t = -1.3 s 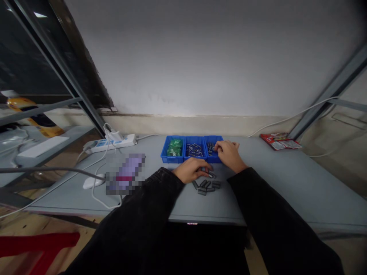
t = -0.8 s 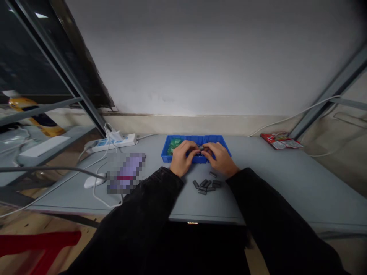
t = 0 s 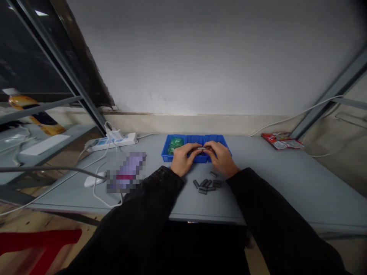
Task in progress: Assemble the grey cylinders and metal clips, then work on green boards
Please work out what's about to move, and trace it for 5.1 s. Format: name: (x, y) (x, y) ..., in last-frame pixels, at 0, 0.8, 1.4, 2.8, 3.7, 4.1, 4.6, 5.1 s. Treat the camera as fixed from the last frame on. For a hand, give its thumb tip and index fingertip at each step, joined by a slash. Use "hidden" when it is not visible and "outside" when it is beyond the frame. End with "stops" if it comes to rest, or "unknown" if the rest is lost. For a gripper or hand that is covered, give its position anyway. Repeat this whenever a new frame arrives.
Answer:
small grey cylinder: (203, 148) (203, 148) (202, 149) (203, 149) (218, 143) hidden hidden hidden
small grey cylinder: (214, 173) (214, 173) (214, 173) (214, 173) (214, 173) (214, 173) (212, 173) (204, 154)
left hand: (201, 150)/(202, 146) (201, 150)/(202, 147) (200, 149)/(201, 147) (202, 151)/(203, 148) (209, 169)/(211, 170) (211, 173)/(214, 168) (210, 175)/(216, 172) (205, 157)/(207, 153)
right hand: (205, 149)/(203, 150) (205, 150)/(203, 149) (203, 151)/(202, 147) (204, 150)/(202, 150) (221, 141)/(220, 142) (220, 143)/(217, 143) (216, 143)/(212, 145) (208, 146)/(205, 147)

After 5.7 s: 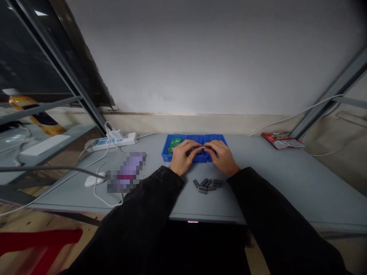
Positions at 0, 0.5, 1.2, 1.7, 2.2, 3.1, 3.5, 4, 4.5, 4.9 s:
small grey cylinder: (203, 148) (203, 147) (204, 148) (203, 148) (203, 149) (203, 148) (204, 148) (223, 133) (224, 139) hidden
left hand: (201, 148)/(203, 146) (200, 149)/(202, 147) (201, 150)/(203, 147) (201, 149)/(202, 147) (202, 150)/(202, 148) (201, 149)/(201, 147) (202, 150)/(202, 147) (199, 163)/(200, 162) (196, 186)/(200, 180) (196, 181)/(198, 176)
right hand: (205, 149)/(202, 149) (205, 150)/(203, 147) (204, 150)/(204, 150) (205, 150)/(203, 148) (204, 150)/(203, 148) (204, 151)/(202, 147) (205, 150)/(201, 149) (224, 135)/(223, 133) (225, 141)/(221, 139) (228, 138)/(225, 135)

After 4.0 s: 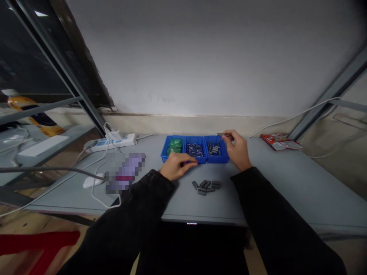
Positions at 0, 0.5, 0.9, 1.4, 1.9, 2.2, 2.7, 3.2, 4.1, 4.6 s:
small grey cylinder: (195, 185) (196, 184) (197, 180) (204, 145) stops
left hand: (198, 164)/(199, 164) (195, 187)/(199, 181) (195, 182)/(197, 177) (204, 147)/(207, 145) (201, 150)/(203, 148) (202, 152)/(204, 149) (201, 150)/(201, 148) stops
right hand: (223, 136)/(222, 135) (224, 142)/(221, 140) (227, 139)/(224, 136) (207, 149)/(205, 147) (204, 150)/(202, 146) (206, 148)/(204, 151) (206, 148)/(203, 151) (203, 151)/(201, 149) (206, 148)/(203, 150) (206, 149)/(205, 151)

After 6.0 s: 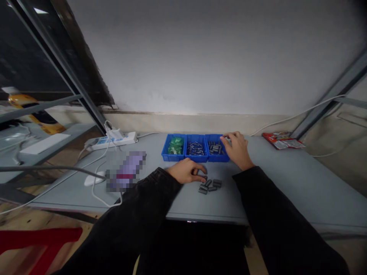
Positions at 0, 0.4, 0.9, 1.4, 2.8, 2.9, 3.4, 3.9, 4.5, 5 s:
small grey cylinder: (204, 180) (204, 176) (200, 153) (199, 152) (202, 150) (202, 150) (201, 150) (202, 150) (202, 150) (220, 137)
left hand: (206, 182)/(206, 175) (205, 182)/(207, 177) (202, 156)/(200, 155) (202, 154)/(200, 150) (202, 153)/(201, 149) (201, 152)/(201, 149) (200, 151)/(201, 148) (200, 151)/(201, 148) (201, 152)/(202, 148) (208, 173)/(207, 173)
right hand: (222, 138)/(222, 138) (214, 140)/(213, 142) (203, 152)/(202, 154) (204, 151)/(200, 151) (205, 149)/(203, 151) (204, 149)/(203, 153) (205, 150)/(202, 150) (204, 149)/(202, 150) (204, 149)/(202, 151) (223, 139)/(221, 135)

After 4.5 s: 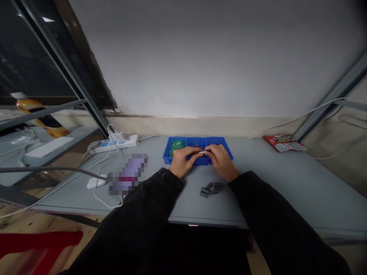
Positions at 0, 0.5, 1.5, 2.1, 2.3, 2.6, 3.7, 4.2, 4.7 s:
small grey cylinder: (203, 153) (221, 140) hidden hidden hidden hidden hidden hidden hidden
small grey cylinder: (209, 186) (209, 186) (208, 181) (202, 156) (201, 155) (203, 154) stops
left hand: (202, 154)/(203, 151) (210, 176)/(208, 175) (212, 184)/(209, 181) (206, 161)/(200, 160) (204, 158)/(199, 158) (202, 156)/(200, 153) stops
right hand: (205, 152)/(203, 154) (224, 141)/(222, 138) (220, 145)/(216, 145) (206, 159)/(203, 157) (203, 159)/(202, 157) (204, 154)/(202, 157) (203, 155)/(201, 152) stops

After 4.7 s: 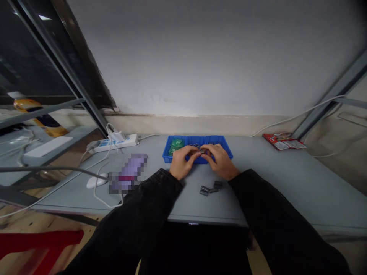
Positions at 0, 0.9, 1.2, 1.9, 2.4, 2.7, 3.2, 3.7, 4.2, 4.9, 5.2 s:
small grey cylinder: (202, 151) (201, 151) (207, 147) (220, 145) hidden hidden hidden hidden hidden hidden hidden
small grey cylinder: (205, 189) (205, 189) (205, 189) (205, 187) (206, 184) (207, 178) (201, 155) stops
left hand: (200, 153)/(200, 152) (200, 153)/(200, 152) (202, 154)/(201, 154) (208, 190)/(205, 184) (207, 187)/(204, 183) (209, 180)/(206, 178) (205, 158)/(203, 160) (203, 156)/(198, 155) (200, 152)/(198, 152) (201, 155)/(199, 154) (201, 155)/(201, 152)
right hand: (202, 154)/(200, 151) (202, 155)/(200, 151) (211, 146)/(209, 149) (221, 145)/(218, 147) (220, 143)/(219, 150) (220, 140)/(218, 148) (202, 158)/(200, 158) (204, 152)/(201, 154) (201, 155)/(198, 152) (201, 156)/(199, 155) (201, 154)/(199, 155)

